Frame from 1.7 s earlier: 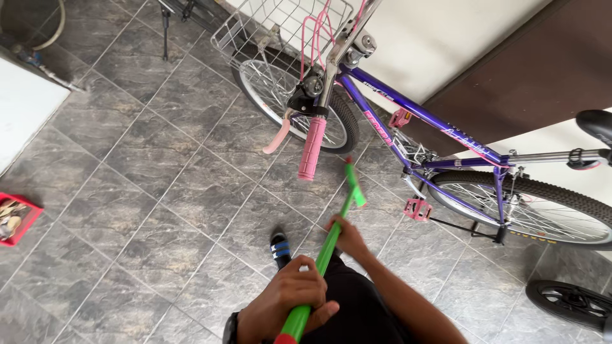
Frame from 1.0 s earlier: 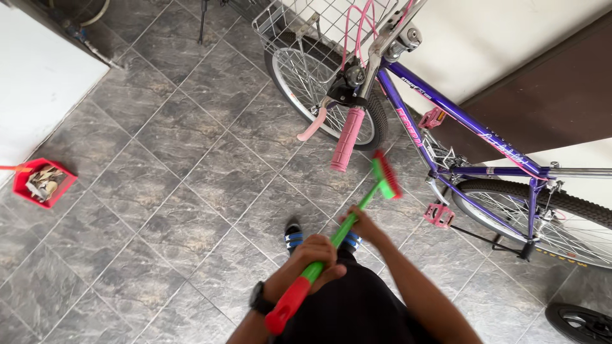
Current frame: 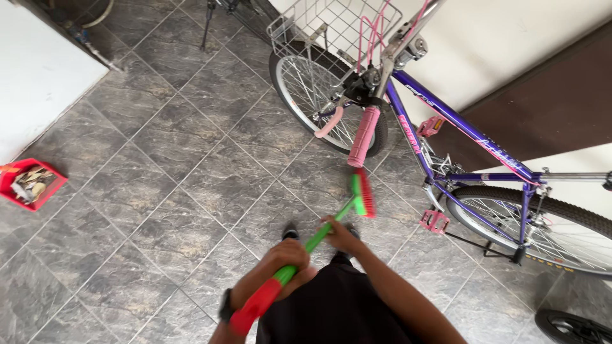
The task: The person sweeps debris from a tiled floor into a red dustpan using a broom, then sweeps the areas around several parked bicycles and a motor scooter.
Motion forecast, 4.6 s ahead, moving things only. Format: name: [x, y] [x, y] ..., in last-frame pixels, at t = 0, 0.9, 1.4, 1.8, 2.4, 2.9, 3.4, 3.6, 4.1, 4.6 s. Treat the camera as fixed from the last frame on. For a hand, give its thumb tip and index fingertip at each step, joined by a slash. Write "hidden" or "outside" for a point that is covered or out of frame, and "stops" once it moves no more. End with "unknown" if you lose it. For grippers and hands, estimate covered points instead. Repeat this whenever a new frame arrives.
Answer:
green and red broom: [318, 237] [341, 237] [353, 244] [328, 232] [257, 222] [246, 189] [235, 161] [261, 162] [216, 126] [188, 110]
left hand: [312, 273]/[299, 269] [351, 279]/[337, 272] [342, 296]/[334, 298] [312, 258]/[298, 265] [199, 261]/[189, 266] [206, 199]/[194, 195] [170, 150]/[156, 151] [199, 137]/[198, 135] [161, 96]/[153, 92] [94, 77]/[84, 75]
right hand: [319, 233]/[318, 222] [330, 233]/[334, 221] [351, 239]/[351, 231] [330, 224]/[332, 214] [280, 216]/[281, 207] [261, 195]/[262, 192] [253, 179]/[260, 173] [281, 182]/[287, 177] [238, 144]/[241, 142] [222, 141]/[225, 131]

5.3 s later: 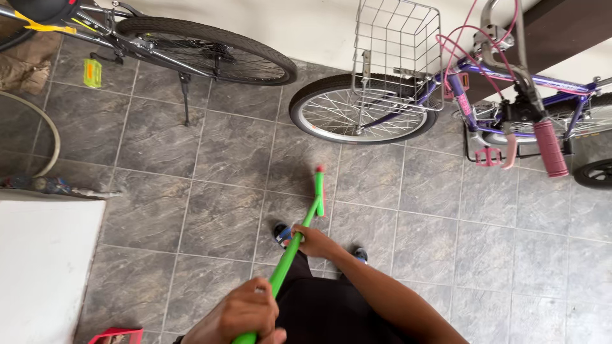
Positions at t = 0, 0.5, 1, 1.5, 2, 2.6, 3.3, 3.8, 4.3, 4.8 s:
green and red broom: [290, 252] [402, 274] [353, 286] [437, 303] [387, 288] [435, 283] [383, 251] [464, 241] [483, 263] [521, 233]
left hand: [288, 332]/[260, 334] [401, 309]/[394, 305] outside outside outside outside/[439, 343] [446, 341]/[418, 331] [500, 279]/[490, 284] outside [599, 285]/[592, 290]
right hand: [288, 245]/[297, 239] [390, 258]/[397, 256] [328, 268]/[336, 264] [420, 282]/[426, 276] [360, 263]/[361, 254] [415, 258]/[422, 250] [355, 238]/[358, 231] [438, 227]/[439, 213] [429, 246]/[432, 242] [474, 214]/[474, 198]

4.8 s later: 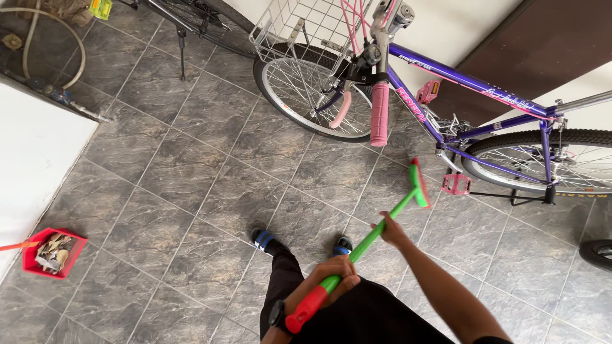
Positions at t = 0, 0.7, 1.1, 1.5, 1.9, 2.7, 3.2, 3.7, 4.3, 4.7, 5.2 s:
green and red broom: [369, 240] [329, 243] [351, 227] [302, 247] [345, 259] [255, 268] [273, 236] [199, 243] [234, 197] [187, 197] [207, 149]
left hand: [356, 282]/[345, 284] [315, 310]/[299, 317] [345, 270]/[334, 270] [313, 320]/[298, 323] [318, 330]/[315, 332] outside [213, 293]/[212, 302] [150, 312]/[132, 323] [165, 223]/[162, 228] [132, 243]/[112, 253] [132, 139]/[128, 149]
right hand: [366, 224]/[376, 210] [329, 233]/[336, 229] [348, 212]/[352, 200] [295, 235]/[302, 228] [346, 242]/[354, 239] [253, 248]/[259, 242] [292, 217]/[297, 208] [221, 238]/[230, 232] [258, 195]/[263, 183] [213, 205]/[220, 199] [231, 163]/[239, 158]

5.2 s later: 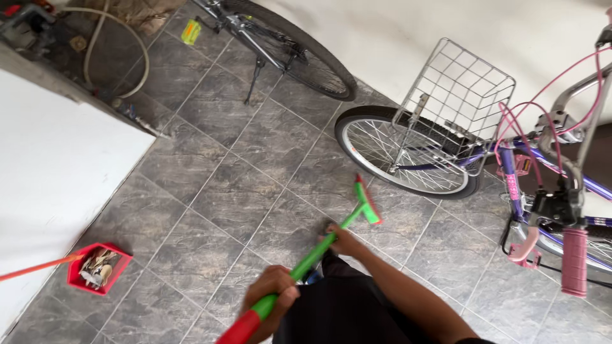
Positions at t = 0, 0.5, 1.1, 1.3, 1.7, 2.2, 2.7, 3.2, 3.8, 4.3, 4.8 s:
green and red broom: [320, 248] [297, 212] [259, 197] [264, 186] [239, 198] [250, 203] [208, 223] [211, 213] [193, 196] [230, 160] [244, 122]
left hand: [298, 290]/[291, 299] [267, 263]/[249, 267] [235, 231]/[212, 238] [225, 217]/[207, 223] [210, 232]/[190, 241] [171, 236]/[159, 238] [140, 259]/[117, 262] [135, 275]/[121, 278] [142, 220]/[118, 233] [165, 190]/[155, 197] [209, 115]/[193, 123]
right hand: [316, 238]/[325, 233] [296, 217]/[302, 212] [270, 205]/[269, 198] [279, 184]/[282, 179] [247, 199]/[249, 193] [274, 204]/[282, 205] [225, 224]/[229, 216] [234, 216]/[235, 209] [208, 202]/[217, 198] [254, 168]/[258, 160] [260, 141]/[260, 133]

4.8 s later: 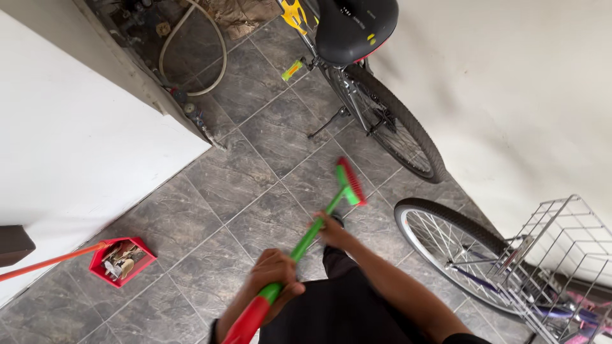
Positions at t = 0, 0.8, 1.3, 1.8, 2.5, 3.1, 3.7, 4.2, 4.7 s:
green and red broom: [310, 235] [337, 182] [323, 192] [289, 213] [364, 212] [386, 205] [350, 225] [355, 224] [308, 241]
left hand: [307, 289]/[285, 287] [349, 216]/[338, 221] [320, 229]/[305, 240] [284, 249]/[266, 267] [380, 248]/[364, 247] [386, 223]/[378, 225] [389, 287]/[355, 289] [378, 264]/[354, 271] [330, 326]/[312, 340]
right hand: [305, 226]/[308, 217] [329, 182]/[335, 174] [321, 187]/[327, 183] [287, 213]/[298, 209] [350, 213]/[361, 210] [379, 203]/[387, 201] [338, 224]/[345, 221] [346, 215]/[351, 208] [296, 237]/[305, 232]

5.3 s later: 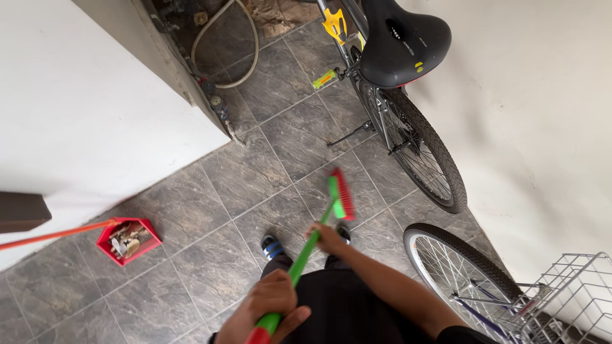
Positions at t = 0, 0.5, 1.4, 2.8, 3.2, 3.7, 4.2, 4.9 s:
green and red broom: [308, 248] [265, 216] [255, 156] [271, 101] [305, 59] [276, 95] [259, 83] [258, 105]
left hand: [310, 313]/[278, 321] [232, 278]/[216, 288] [230, 192]/[213, 192] [258, 91]/[238, 93] [306, 66]/[301, 63] [288, 77]/[265, 85] [261, 80]/[244, 92] [241, 109]/[228, 123]
right hand: [301, 236]/[308, 235] [275, 208]/[282, 201] [262, 154]/[271, 144] [273, 123]/[282, 123] [302, 74]/[307, 60] [270, 119]/[281, 120] [260, 91]/[264, 85] [264, 114]/[271, 111]

